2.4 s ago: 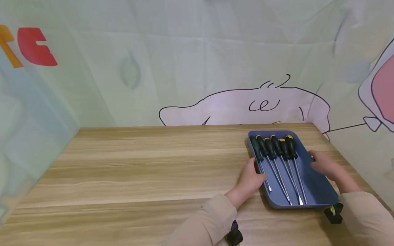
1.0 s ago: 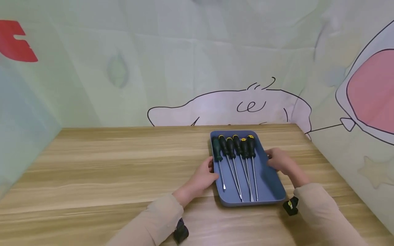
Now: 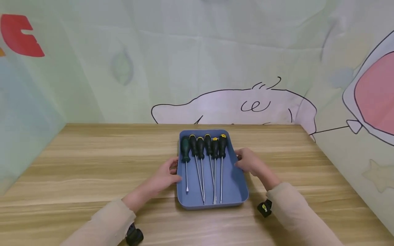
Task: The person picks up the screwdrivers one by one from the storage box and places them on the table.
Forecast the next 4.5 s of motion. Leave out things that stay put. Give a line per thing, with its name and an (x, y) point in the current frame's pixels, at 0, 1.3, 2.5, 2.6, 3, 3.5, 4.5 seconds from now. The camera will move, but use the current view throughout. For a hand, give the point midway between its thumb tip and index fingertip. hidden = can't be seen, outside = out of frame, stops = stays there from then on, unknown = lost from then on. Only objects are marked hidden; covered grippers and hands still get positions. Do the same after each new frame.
blue plastic storage tray: (210, 169) (195, 168) stops
left hand: (175, 167) (159, 167) stops
right hand: (226, 161) (212, 158) (214, 152) (215, 151) (213, 146) (204, 144) (187, 145)

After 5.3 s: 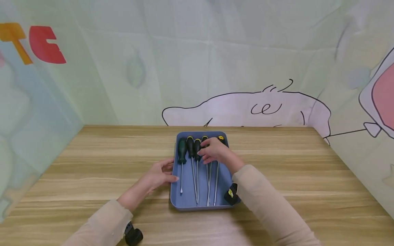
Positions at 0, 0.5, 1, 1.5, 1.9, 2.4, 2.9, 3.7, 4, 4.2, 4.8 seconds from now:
black and yellow flathead screwdriver: (198, 165) (198, 165) (195, 166) (195, 167) (196, 166) (197, 164) (197, 162) (200, 156) (202, 155) (204, 154) (211, 154)
right hand: (192, 149) (190, 149) (187, 155) (189, 149) (191, 148) (192, 147) (192, 146) (194, 140) (195, 139) (198, 138) (204, 137)

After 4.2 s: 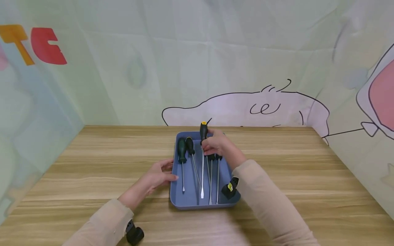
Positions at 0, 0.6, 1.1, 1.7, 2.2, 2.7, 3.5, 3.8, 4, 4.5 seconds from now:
black and yellow flathead screwdriver: (203, 154) (210, 153) (218, 153) (229, 152) (238, 154) (245, 155) (249, 159) (249, 161) (248, 162) (247, 163)
right hand: (197, 138) (203, 136) (211, 136) (221, 135) (230, 138) (237, 140) (240, 145) (242, 147) (241, 148) (239, 149)

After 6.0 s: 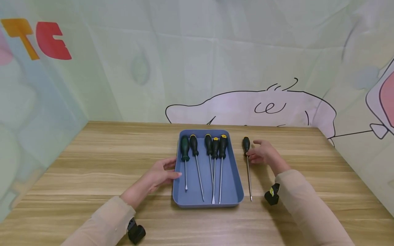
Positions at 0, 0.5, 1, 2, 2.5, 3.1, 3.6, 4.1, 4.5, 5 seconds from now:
right hand: (242, 147) (243, 142) (240, 137) (234, 134) (229, 133) (225, 133) (221, 133) (218, 134) (214, 134) (212, 134)

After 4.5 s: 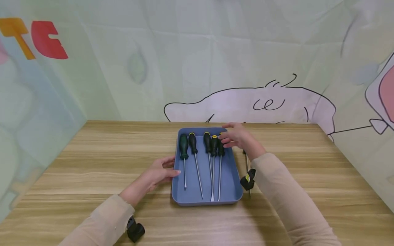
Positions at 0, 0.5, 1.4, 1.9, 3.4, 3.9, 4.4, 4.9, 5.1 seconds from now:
right hand: (213, 131) (211, 132) (206, 134) (203, 135) (191, 142) (188, 144) (187, 146) stops

